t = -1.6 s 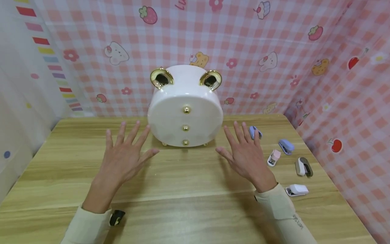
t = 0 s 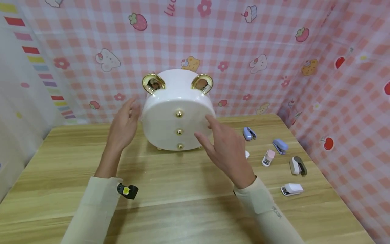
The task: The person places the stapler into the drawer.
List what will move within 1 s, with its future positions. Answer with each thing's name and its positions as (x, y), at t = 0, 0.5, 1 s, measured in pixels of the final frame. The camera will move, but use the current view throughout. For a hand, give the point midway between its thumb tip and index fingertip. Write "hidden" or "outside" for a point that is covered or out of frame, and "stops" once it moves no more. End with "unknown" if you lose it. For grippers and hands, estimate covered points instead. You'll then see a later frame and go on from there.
left hand: (139, 100) (148, 97) (151, 98)
right hand: (200, 125) (189, 119) (177, 116)

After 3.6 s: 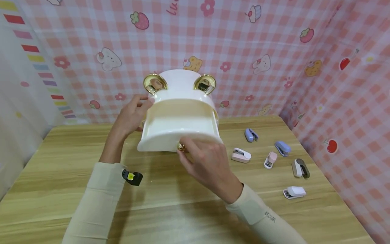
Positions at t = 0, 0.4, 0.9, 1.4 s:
right hand: (181, 147) (181, 148) (199, 140) (221, 124)

